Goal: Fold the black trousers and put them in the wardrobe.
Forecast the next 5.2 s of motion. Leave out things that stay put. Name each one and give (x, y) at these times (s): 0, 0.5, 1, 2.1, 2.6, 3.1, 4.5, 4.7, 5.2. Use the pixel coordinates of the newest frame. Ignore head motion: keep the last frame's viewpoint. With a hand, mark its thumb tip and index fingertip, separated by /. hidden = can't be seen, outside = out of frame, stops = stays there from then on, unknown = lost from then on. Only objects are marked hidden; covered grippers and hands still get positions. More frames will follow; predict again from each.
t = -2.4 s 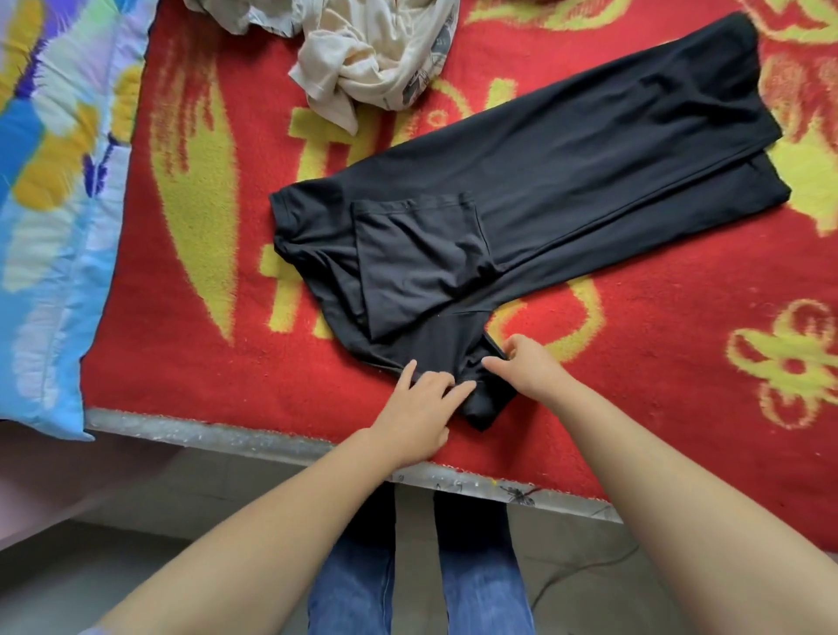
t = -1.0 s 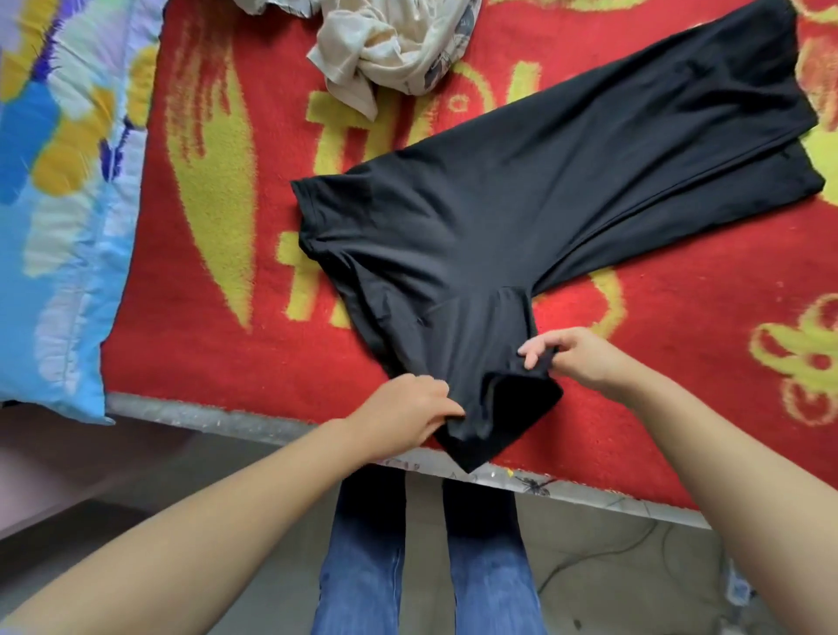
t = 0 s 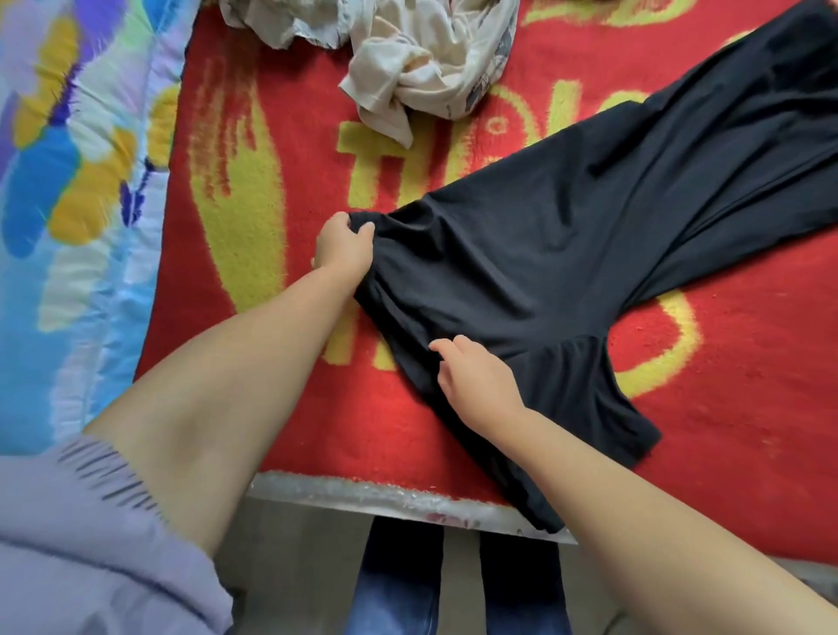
black garment: (563, 242) (558, 243) (574, 211) (596, 219) (587, 237) (561, 249) (596, 209) (615, 205) (694, 185)
left hand: (368, 221)/(355, 227) (322, 250)/(307, 249) (652, 258)/(638, 248) (611, 329)/(606, 300) (396, 316)/(376, 278) (331, 283)/(305, 265) (365, 262)/(347, 268) (374, 258)/(375, 268) (561, 116)/(567, 144)
right hand: (442, 360)/(432, 338) (429, 384)/(421, 361) outside/(805, 179) outside (576, 382)/(590, 384) (591, 428)/(580, 419) (397, 390)/(392, 313) (428, 389)/(420, 328) (639, 285)/(652, 260)

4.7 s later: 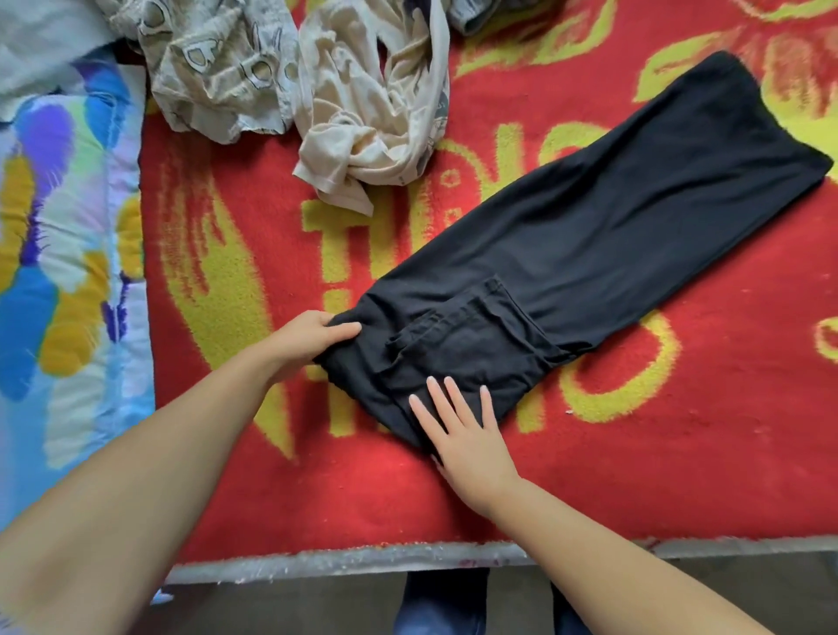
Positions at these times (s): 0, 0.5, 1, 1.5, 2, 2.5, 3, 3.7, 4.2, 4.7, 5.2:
black garment: (576, 242) (644, 216) (646, 211) (599, 321) (604, 305) (599, 304) (603, 296) (612, 265) (617, 284) (624, 290) (617, 296)
left hand: (361, 329)/(363, 338) (510, 172)/(520, 194) (452, 278)/(518, 247) (467, 426)/(482, 432) (530, 279)/(530, 292) (492, 303)/(479, 309) (485, 352)/(552, 330) (528, 226)/(513, 240) (515, 278)/(505, 294) (533, 259)/(513, 266) (524, 226)/(509, 237)
right hand: (436, 443)/(417, 387) (613, 313)/(621, 286) (518, 354)/(526, 285) (620, 465)/(543, 445) (672, 320)/(703, 316) (678, 327)/(707, 320) (651, 396)/(615, 345) (705, 244)/(719, 246) (715, 284)/(722, 293) (745, 248)/(740, 265) (729, 241)/(732, 238)

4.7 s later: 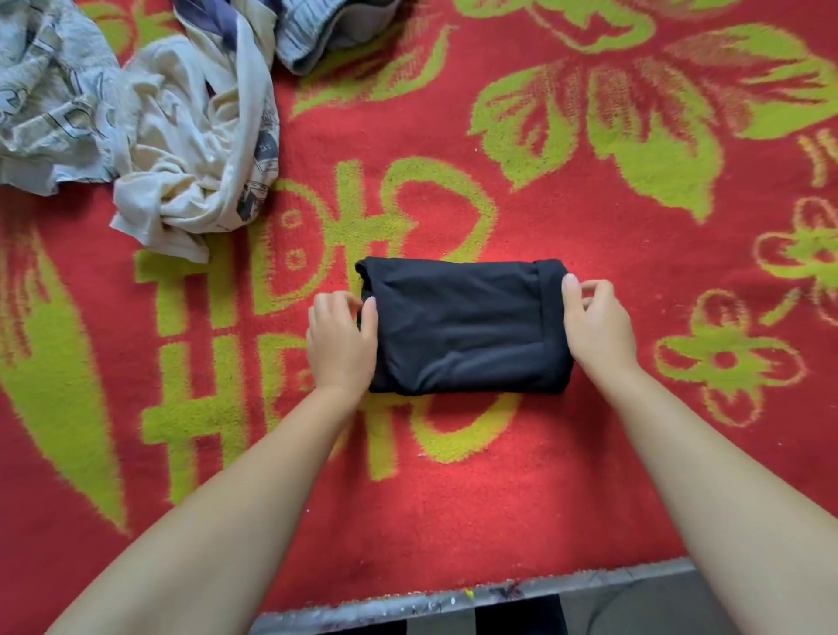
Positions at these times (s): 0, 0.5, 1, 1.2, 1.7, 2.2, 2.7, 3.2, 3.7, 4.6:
black garment: (465, 325) (466, 329) (464, 313) (457, 300) outside hidden hidden hidden outside outside
left hand: (368, 301)/(355, 308) (362, 267)/(355, 277) (416, 367)/(447, 313) (403, 335)/(443, 278) outside unknown
right hand: (570, 277)/(578, 291) (561, 269)/(572, 264) (502, 364)/(469, 310) (509, 335)/(465, 280) (128, 549)/outside unknown

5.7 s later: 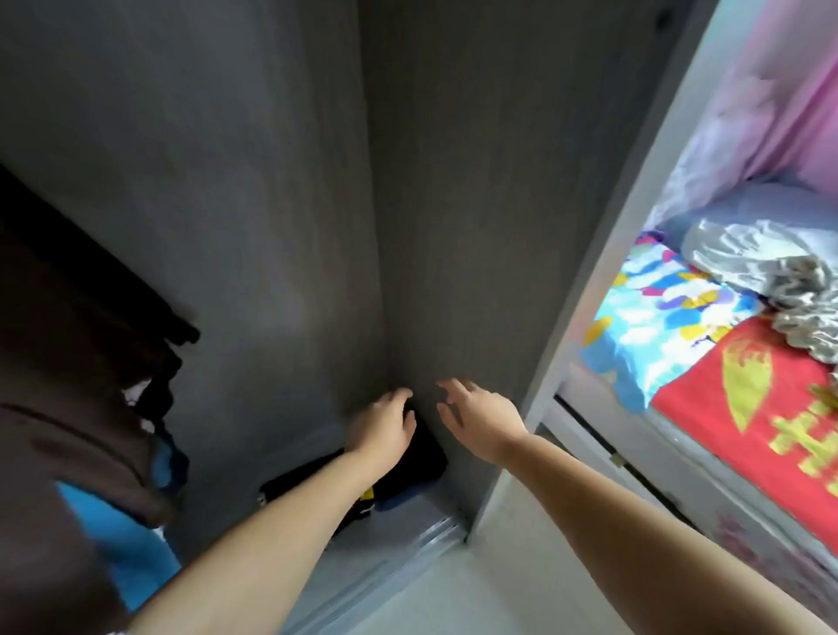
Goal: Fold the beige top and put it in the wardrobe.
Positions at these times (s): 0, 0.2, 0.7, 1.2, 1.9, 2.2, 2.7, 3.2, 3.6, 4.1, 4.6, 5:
left hand: (410, 405)/(411, 387) (496, 416)/(495, 401) outside outside outside outside outside outside outside outside outside outside
right hand: (438, 401)/(436, 377) (557, 430)/(552, 403) outside outside outside outside outside outside outside outside outside outside

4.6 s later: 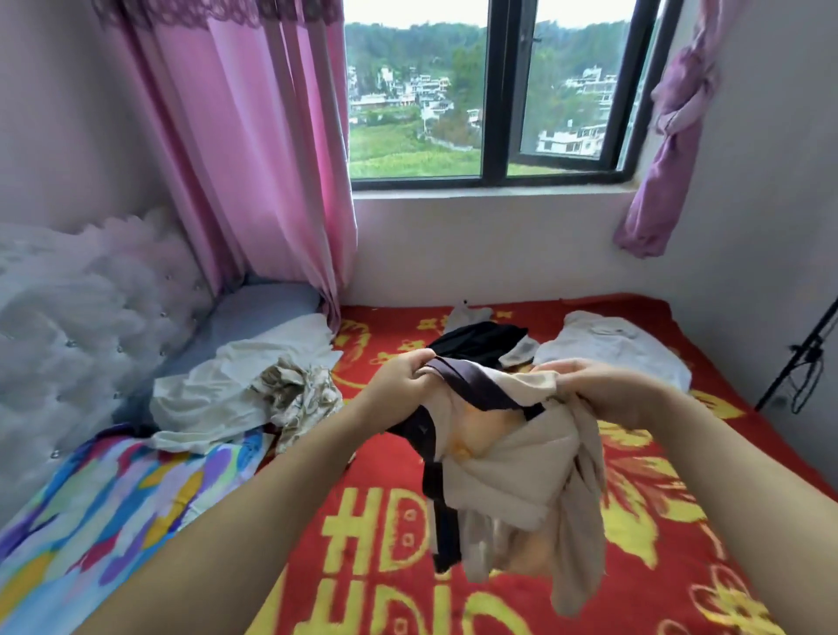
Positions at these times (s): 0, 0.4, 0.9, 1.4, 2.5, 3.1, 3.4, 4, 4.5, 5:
beige top with dark trim: (517, 471) (458, 482) (449, 462) (440, 483) (466, 461) (472, 423) (480, 422) (450, 454) (488, 428) (486, 442)
left hand: (434, 372)/(435, 380) (485, 360)/(485, 329) (469, 401)/(465, 417) (486, 362)/(478, 392) (435, 368)/(419, 370) (368, 297)/(356, 310) (353, 273)/(344, 305) (433, 269)/(449, 291) (482, 279)/(470, 210) (500, 331)/(497, 331)
right hand: (532, 396)/(514, 393) (463, 389)/(455, 379) (508, 337)/(508, 334) (490, 357)/(484, 322) (494, 359)/(487, 355) (574, 276)/(566, 293) (575, 285)/(563, 291) (501, 271)/(493, 301) (485, 295)/(461, 300) (593, 332)/(604, 348)

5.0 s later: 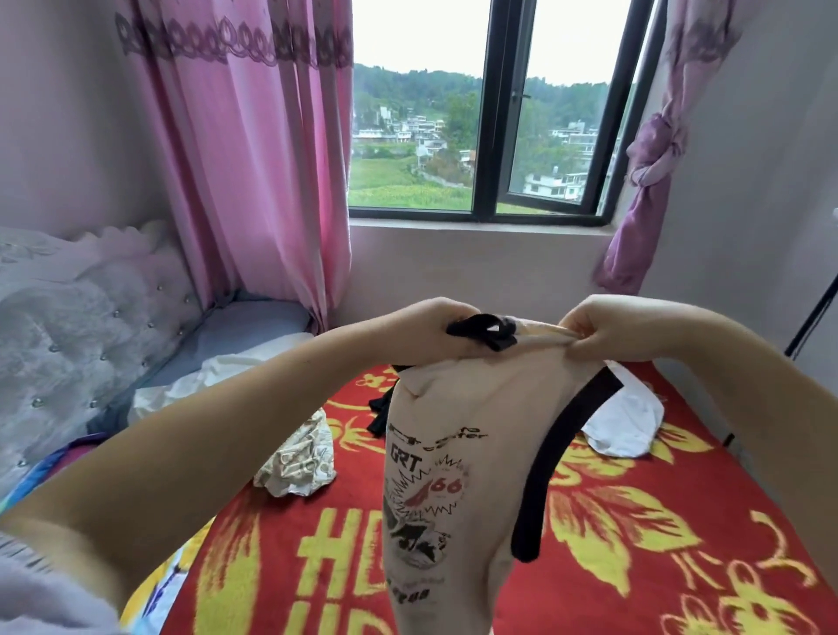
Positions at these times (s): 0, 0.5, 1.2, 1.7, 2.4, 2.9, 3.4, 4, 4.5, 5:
beige top with dark trim: (471, 458) (475, 433) (471, 518) (450, 615) (451, 597) (457, 594) (461, 620) (452, 634) (459, 583) (458, 583)
left hand: (489, 349)/(486, 349) (439, 300)/(447, 307) (412, 578)/(407, 584) outside (505, 626)/(493, 612) (507, 629)/outside outside outside outside outside
right hand: (570, 354)/(579, 367) (552, 288)/(547, 299) (515, 580)/(509, 593) outside (519, 502)/(513, 495) (505, 467)/(508, 468) (496, 576)/(481, 545) outside outside outside

